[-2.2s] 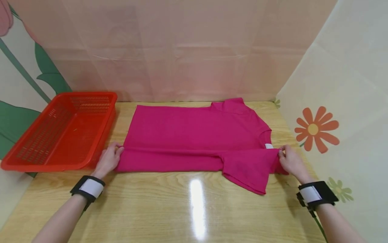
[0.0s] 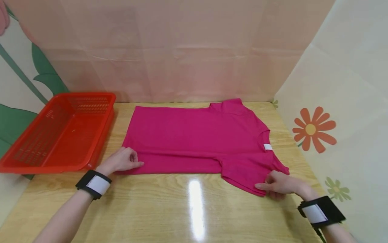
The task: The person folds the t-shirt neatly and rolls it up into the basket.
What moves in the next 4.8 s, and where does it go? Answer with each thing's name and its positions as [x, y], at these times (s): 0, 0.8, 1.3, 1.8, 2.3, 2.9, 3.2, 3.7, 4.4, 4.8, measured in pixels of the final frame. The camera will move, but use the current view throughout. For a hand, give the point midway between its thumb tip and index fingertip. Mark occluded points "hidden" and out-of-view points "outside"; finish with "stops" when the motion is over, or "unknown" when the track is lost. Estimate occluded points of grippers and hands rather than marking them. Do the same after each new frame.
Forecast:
right hand: [274, 190] [258, 131] [256, 127] [285, 156] [286, 166] [295, 178] [293, 181] [285, 168] [289, 160] [285, 163]

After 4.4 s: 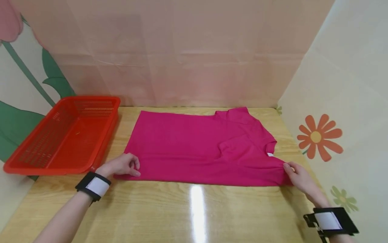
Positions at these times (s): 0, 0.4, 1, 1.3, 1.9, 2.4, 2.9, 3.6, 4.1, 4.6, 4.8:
left hand: [149, 173] [149, 173] [149, 173] [149, 173] [146, 174] [151, 168] [170, 153] [172, 141] [165, 141] [159, 136] [153, 124]
right hand: [293, 167] [289, 170] [290, 169] [291, 174] [293, 176] [292, 174] [263, 149] [253, 140] [250, 136] [252, 130] [258, 124]

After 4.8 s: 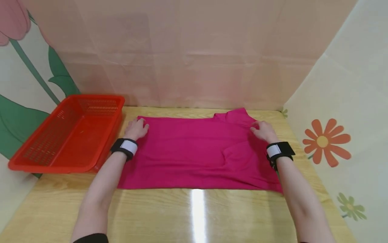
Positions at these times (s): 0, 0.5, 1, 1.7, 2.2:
left hand: [157, 124] [154, 118] [151, 117] [146, 116] unknown
right hand: [263, 126] [264, 124] [267, 120] [268, 116] unknown

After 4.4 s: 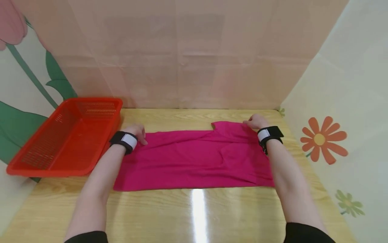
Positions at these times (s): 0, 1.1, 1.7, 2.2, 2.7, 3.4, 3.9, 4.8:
left hand: [155, 140] [154, 140] [155, 141] [155, 140] [156, 141] [155, 141] [155, 139] [167, 140]

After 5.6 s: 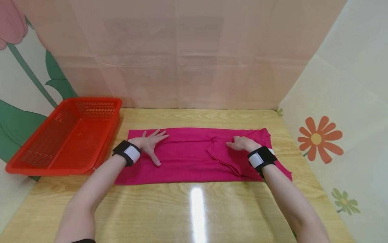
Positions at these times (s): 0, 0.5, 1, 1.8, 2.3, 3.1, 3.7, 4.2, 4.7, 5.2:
left hand: [175, 149] [177, 151] [177, 152] [182, 154] [186, 158] [194, 164] unknown
right hand: [241, 141] [241, 144] [242, 143] [241, 143] [239, 146] [240, 138] [235, 135] [235, 134] [233, 134] [228, 129]

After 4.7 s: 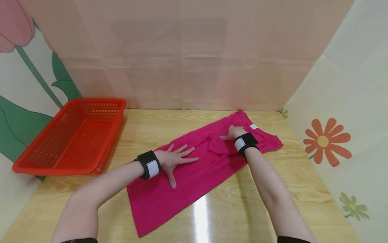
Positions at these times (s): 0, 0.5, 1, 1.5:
left hand: [198, 173] [203, 177] [211, 178] [218, 178]
right hand: [236, 135] [232, 131] [224, 127] [213, 125]

